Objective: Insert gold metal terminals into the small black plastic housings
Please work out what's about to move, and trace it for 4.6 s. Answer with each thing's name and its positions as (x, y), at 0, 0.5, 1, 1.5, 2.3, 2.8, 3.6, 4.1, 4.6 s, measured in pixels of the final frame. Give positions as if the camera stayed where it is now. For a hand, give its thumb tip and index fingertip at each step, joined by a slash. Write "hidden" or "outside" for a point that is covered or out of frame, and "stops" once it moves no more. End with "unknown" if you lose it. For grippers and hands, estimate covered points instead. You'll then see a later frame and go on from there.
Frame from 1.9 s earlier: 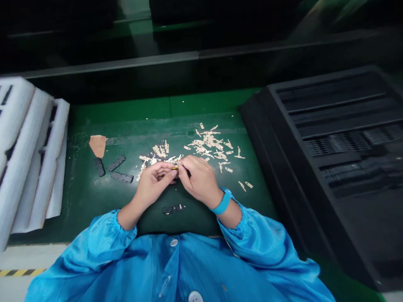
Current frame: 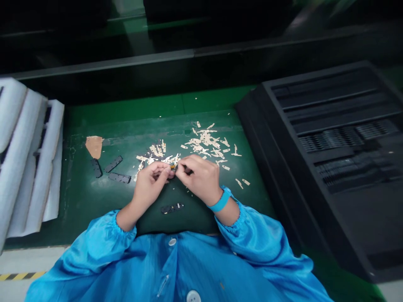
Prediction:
black plastic housing: (120, 177) (120, 177) (120, 177) (136, 172) (165, 164) (173, 166) stops
left hand: (172, 169)/(171, 170) (166, 166)/(164, 164) (171, 181)/(180, 178) (132, 182)/(137, 173) (167, 166)/(161, 163) (174, 170)/(171, 161) stops
right hand: (182, 164)/(178, 169) (193, 156)/(187, 155) (174, 167)/(178, 176) (172, 169)/(175, 173) (180, 163)/(182, 166) (177, 163)/(178, 166) stops

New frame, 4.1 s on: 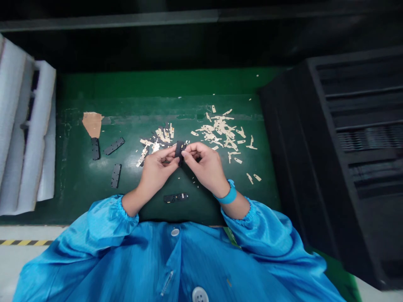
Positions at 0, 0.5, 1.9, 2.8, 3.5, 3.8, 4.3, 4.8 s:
right hand: (184, 152)/(184, 156) (184, 152)/(184, 156) (182, 156)/(183, 159) (183, 155)/(181, 154) (184, 157)/(178, 159) (183, 161)/(175, 161) stops

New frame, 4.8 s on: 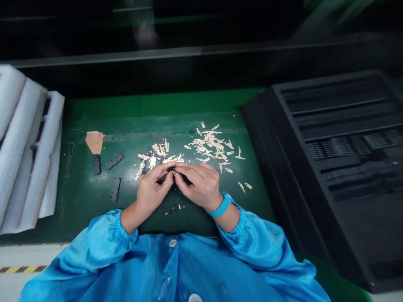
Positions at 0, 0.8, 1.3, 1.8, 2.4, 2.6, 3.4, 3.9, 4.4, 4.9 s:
left hand: (171, 173)/(176, 164) (171, 173)/(175, 162) (167, 161)/(169, 159) (171, 166)/(168, 164) (172, 168)/(166, 165) (172, 167)/(167, 165) (170, 165)/(168, 157) (171, 165)/(173, 163) (174, 173)/(176, 168) (172, 174)/(175, 168)
right hand: (178, 173)/(172, 173) (179, 172)/(173, 162) (175, 169)/(176, 169) (180, 167)/(172, 165) (179, 167)/(173, 165) (179, 168)/(172, 165) (173, 173)/(169, 157) (170, 174)/(170, 171) (174, 167)/(168, 160) (178, 169)/(169, 162)

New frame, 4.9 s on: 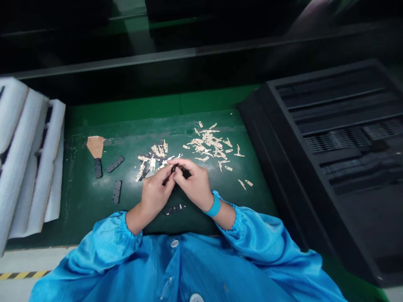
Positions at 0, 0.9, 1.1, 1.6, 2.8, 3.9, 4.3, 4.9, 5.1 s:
black plastic housing: (174, 169) (174, 169) (175, 171) (161, 199) (174, 208) stops
gold and black terminal strip: hidden hidden hidden hidden (173, 164) (170, 164) (169, 164) (163, 157) (169, 161)
left hand: (172, 175)/(174, 169) (176, 175)/(179, 169) (173, 177)/(178, 169) (164, 201)/(160, 201) (174, 169)/(171, 166) (168, 167)/(170, 169) (169, 171)/(172, 171) (168, 164)/(165, 162) (172, 168)/(166, 168)
right hand: (177, 170)/(168, 164) (174, 169)/(174, 166) (174, 171)/(175, 168) (173, 206)/(171, 208) (177, 161)/(174, 162) (176, 163)/(172, 162) (173, 168)/(171, 167) (197, 152)/(187, 146) (170, 168)/(167, 169)

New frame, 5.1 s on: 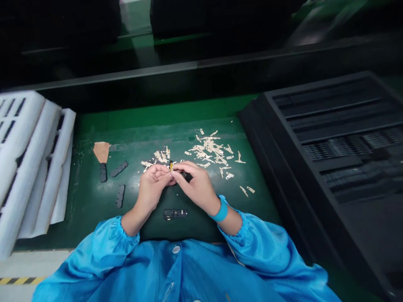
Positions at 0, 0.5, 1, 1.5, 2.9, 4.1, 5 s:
black plastic housing: (120, 195) (120, 195) (120, 195) (120, 195) (120, 195) (123, 195) (172, 170)
gold and black terminal strip: (171, 166) (174, 171) (173, 171) (177, 172) (178, 172) (177, 178) hidden
left hand: (175, 173)/(168, 173) (176, 175)/(174, 172) (172, 173)/(173, 173) (173, 177)/(177, 176) (171, 180)/(177, 177) (114, 194)/(121, 191) (174, 177)/(171, 166)
right hand: (173, 173)/(170, 173) (180, 172)/(178, 176) (178, 173)/(175, 173) (181, 174)/(176, 177) (176, 170)/(182, 179) (177, 177)/(181, 181) (178, 173)/(181, 176)

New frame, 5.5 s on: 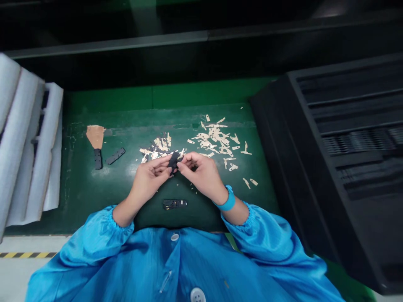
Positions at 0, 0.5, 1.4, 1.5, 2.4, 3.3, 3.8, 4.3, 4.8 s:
left hand: (174, 169)/(174, 155) (172, 169)/(174, 155) (174, 170)/(176, 157) (174, 170)/(176, 157) (177, 172)/(176, 161) (176, 168)/(168, 164) (173, 165)/(171, 159) (176, 169)/(174, 161) (172, 169)/(171, 163)
right hand: (178, 164)/(181, 167) (177, 165)/(180, 167) (177, 166)/(179, 166) (176, 165)/(179, 166) (177, 167)/(182, 168) (175, 164)/(178, 165) (180, 169)/(172, 168) stops

